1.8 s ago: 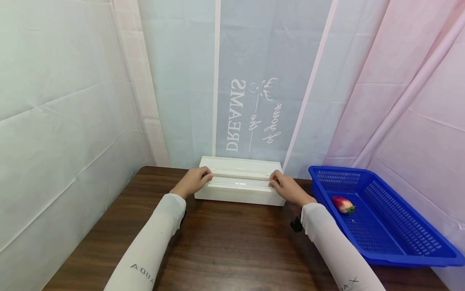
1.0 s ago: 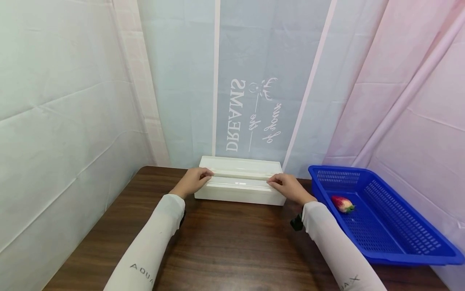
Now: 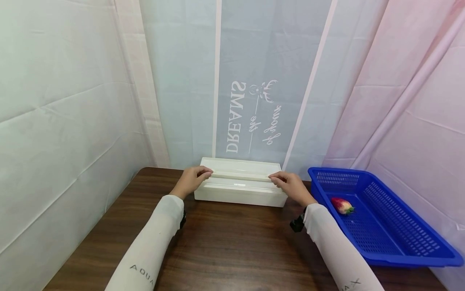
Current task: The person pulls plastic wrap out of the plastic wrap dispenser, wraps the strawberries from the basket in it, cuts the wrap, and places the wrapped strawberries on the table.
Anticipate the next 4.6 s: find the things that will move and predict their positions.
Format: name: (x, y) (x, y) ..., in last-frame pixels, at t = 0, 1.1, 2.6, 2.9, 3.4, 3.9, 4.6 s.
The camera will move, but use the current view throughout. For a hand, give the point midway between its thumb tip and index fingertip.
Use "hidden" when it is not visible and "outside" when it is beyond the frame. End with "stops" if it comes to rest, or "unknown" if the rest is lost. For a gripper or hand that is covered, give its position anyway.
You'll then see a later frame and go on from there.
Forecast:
clear plastic wrap: (240, 180) (241, 177) (242, 173) (242, 172) (243, 171) stops
left hand: (214, 174) (214, 169) (214, 161) (213, 159) (213, 156) (213, 154) (212, 150)
right hand: (275, 179) (277, 174) (281, 167) (281, 166) (283, 163) (284, 160) (285, 158)

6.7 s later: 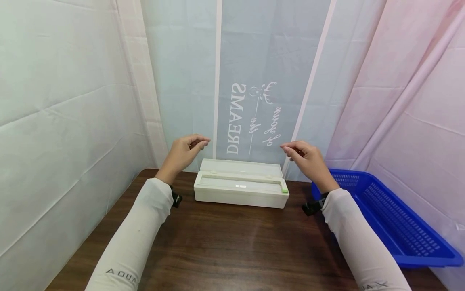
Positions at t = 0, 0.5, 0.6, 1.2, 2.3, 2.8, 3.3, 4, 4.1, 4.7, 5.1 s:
clear plastic wrap: (243, 164) (243, 163) (244, 163) (244, 160) (244, 157) (245, 155) (245, 154) (246, 154) (246, 154) (246, 155) (247, 159)
left hand: (211, 142) (210, 138) (211, 138) (209, 133) (209, 127) (209, 125) (209, 122) (210, 120) (209, 120) (207, 123) (206, 127)
right hand: (288, 149) (289, 146) (290, 145) (292, 139) (296, 134) (297, 132) (298, 130) (302, 129) (303, 129) (303, 133) (307, 139)

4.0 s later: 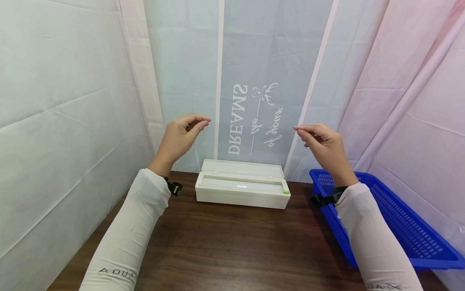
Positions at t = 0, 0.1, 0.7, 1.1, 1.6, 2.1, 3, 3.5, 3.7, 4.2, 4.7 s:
clear plastic wrap: (247, 154) (247, 155) (247, 156) (248, 160) (248, 166) (248, 173) (249, 192) (246, 207) (246, 210) (246, 217) (244, 222)
left hand: (211, 121) (211, 121) (208, 123) (207, 128) (205, 139) (206, 156) (207, 180) (208, 203) (210, 211) (211, 228) (209, 243)
right hand: (303, 130) (303, 130) (303, 134) (307, 140) (311, 151) (312, 165) (307, 189) (300, 210) (298, 216) (296, 233) (293, 247)

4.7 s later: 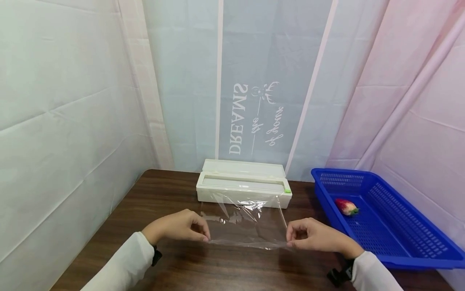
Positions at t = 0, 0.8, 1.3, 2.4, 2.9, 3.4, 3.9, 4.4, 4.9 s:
clear plastic wrap: (245, 222) (244, 234) (243, 241) (243, 236) stops
left hand: (210, 245) (208, 257) (212, 241) (215, 207) (214, 206) (213, 205) (214, 205) (217, 205) (221, 207)
right hand: (295, 248) (289, 264) (285, 255) (279, 214) (280, 214) (281, 215) (282, 213) (286, 210) (299, 197)

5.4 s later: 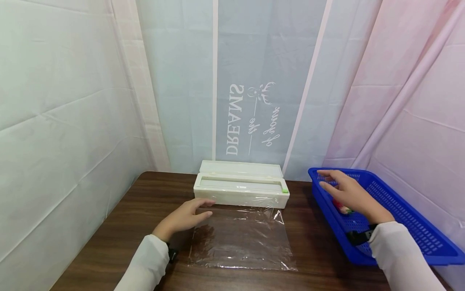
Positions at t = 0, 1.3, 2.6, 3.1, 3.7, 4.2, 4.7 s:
red strawberry: (342, 208) (342, 208) hidden (341, 204) (341, 203) (344, 198) (343, 192)
left hand: (216, 210) (199, 206) (187, 210) stops
right hand: (324, 179) (347, 195) unknown

